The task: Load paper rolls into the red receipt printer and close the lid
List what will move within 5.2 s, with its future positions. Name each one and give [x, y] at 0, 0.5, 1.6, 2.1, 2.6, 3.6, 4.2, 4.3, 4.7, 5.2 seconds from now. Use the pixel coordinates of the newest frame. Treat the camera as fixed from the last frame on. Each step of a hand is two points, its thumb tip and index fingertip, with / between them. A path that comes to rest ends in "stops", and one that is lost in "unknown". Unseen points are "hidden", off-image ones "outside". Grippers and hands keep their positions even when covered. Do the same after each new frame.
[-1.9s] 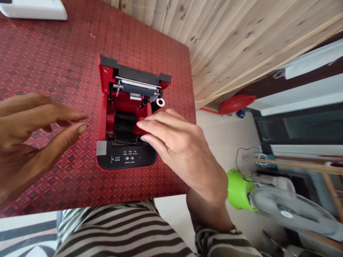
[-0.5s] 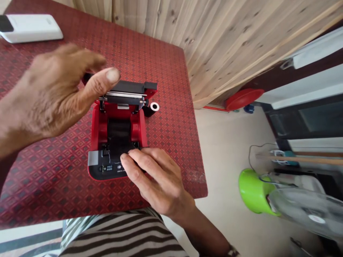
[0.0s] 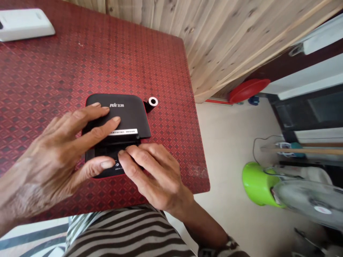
red and black receipt printer: [118, 133] [116, 135] [116, 135] [115, 134] [115, 132] [114, 130] [115, 128] [115, 127] [112, 128] [112, 127]
black paper roll with white end: hidden hidden hidden hidden [108, 130] [109, 127] [140, 132] [148, 132] [194, 132] [171, 130]
left hand: [108, 159]/[121, 122] [118, 184]/[122, 133] [94, 145]/[90, 104] unknown
right hand: [128, 165]/[120, 156] [127, 162]/[119, 155] [134, 126]/[127, 117] [140, 116]/[131, 109] [154, 112]/[140, 100] [112, 126]/[108, 125] [134, 147]/[138, 128] [141, 147]/[146, 128] [182, 138]/[182, 123] [159, 135]/[167, 128]

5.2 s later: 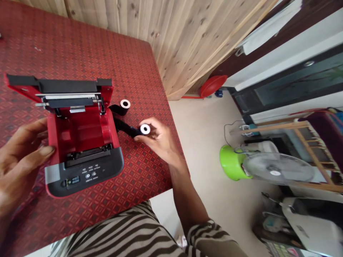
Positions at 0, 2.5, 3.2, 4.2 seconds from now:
red and black receipt printer: [81, 137] [89, 137] [75, 132] [75, 132]
black paper roll with white end: [144, 131] [126, 137] stops
black paper roll with white end: [124, 106] [102, 202] [88, 143] [94, 139]
left hand: [57, 143]/[52, 120] [55, 151]/[57, 124] [43, 180]/[56, 184] [48, 196]/[67, 189]
right hand: [133, 137]/[140, 129] [113, 241]/[90, 194] [87, 186]/[84, 138] [101, 163]/[97, 135]

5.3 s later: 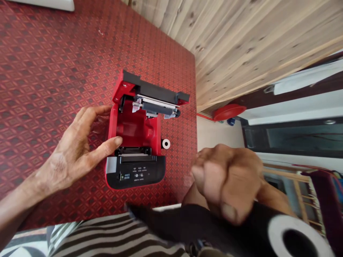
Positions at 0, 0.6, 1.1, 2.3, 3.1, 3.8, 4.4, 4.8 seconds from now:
red and black receipt printer: [138, 137] [137, 135] [138, 134] [138, 133] [137, 133] [136, 134] [145, 141] [157, 147]
black paper roll with white end: hidden [171, 181] hidden [132, 131] [128, 133] [137, 140] [144, 139] [148, 152]
left hand: [119, 140]/[114, 112] [120, 139]/[115, 113] [120, 139]/[113, 112] [119, 141]/[116, 112] [118, 141]/[114, 111] [118, 140]/[114, 112] [145, 87]/[138, 74] [138, 123]/[147, 109]

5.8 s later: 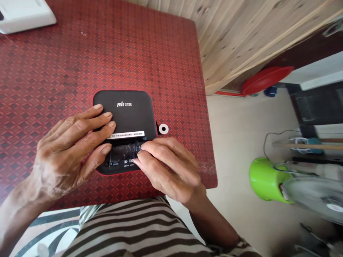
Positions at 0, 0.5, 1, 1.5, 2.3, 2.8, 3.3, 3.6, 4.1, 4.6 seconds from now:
red and black receipt printer: [125, 131] [123, 134] [124, 134] [127, 133] [125, 122] [122, 123] [119, 123] [118, 124] [120, 124] [127, 122]
black paper roll with white end: hidden hidden hidden hidden [128, 121] [119, 117] [149, 112] [175, 108] [242, 98] [207, 109]
left hand: [107, 149]/[125, 128] [105, 153]/[120, 134] [76, 152]/[64, 116] [101, 152]/[99, 121] [97, 143]/[96, 116] [93, 134]/[93, 117] unknown
right hand: [138, 160]/[137, 161] [138, 156]/[132, 159] [143, 165]/[142, 167] [156, 161]/[156, 163] [141, 133]/[132, 132] [116, 108]/[112, 114] [117, 109]/[109, 108] [123, 109]/[113, 112] [213, 111]/[227, 86] [196, 115]/[204, 103]

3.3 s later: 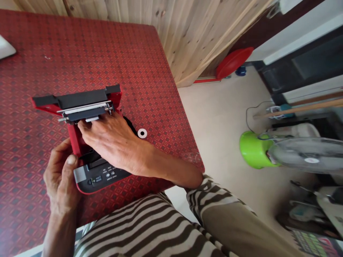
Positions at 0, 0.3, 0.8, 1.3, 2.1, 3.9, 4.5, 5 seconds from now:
black paper roll with white end: [141, 134] [141, 134] [141, 134] [141, 134] [141, 134] [156, 142] [130, 166] [130, 173]
black paper roll with white end: [119, 128] [137, 121] [180, 106] [169, 113] [126, 107] [124, 111] stops
right hand: [91, 130]/[86, 129] [95, 130]/[90, 132] [165, 118]/[168, 98] [162, 120]/[167, 108] [125, 111]/[124, 102] [150, 160]/[150, 151] [119, 204]/[110, 163] [124, 202]/[118, 167]

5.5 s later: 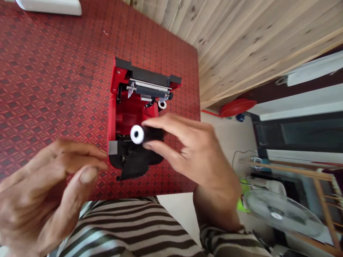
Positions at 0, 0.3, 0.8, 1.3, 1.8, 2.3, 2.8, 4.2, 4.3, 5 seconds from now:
red and black receipt printer: [136, 118] [136, 118] [136, 118] [136, 118] [136, 118] [136, 118] [140, 126] [145, 131] stops
black paper roll with white end: [146, 134] [131, 123] [129, 121] [129, 117] [137, 120] [144, 121] [148, 120] hidden hidden hidden
left hand: [92, 165]/[105, 168] [98, 154]/[108, 163] [100, 151]/[107, 157] [98, 149]/[103, 154] [101, 132]/[106, 137] [126, 92]/[115, 33] [132, 82]/[126, 67] [89, 130]/[88, 99] [100, 138]/[91, 106] [114, 145]/[111, 116]
right hand: [146, 143]/[139, 131] [134, 125]/[130, 126] [131, 119]/[129, 122] [125, 137]/[122, 130] [142, 140]/[134, 137] [156, 146]/[148, 149] [156, 148]/[149, 147] [163, 159]/[168, 151] [167, 156]/[171, 150] [172, 155]/[171, 153]

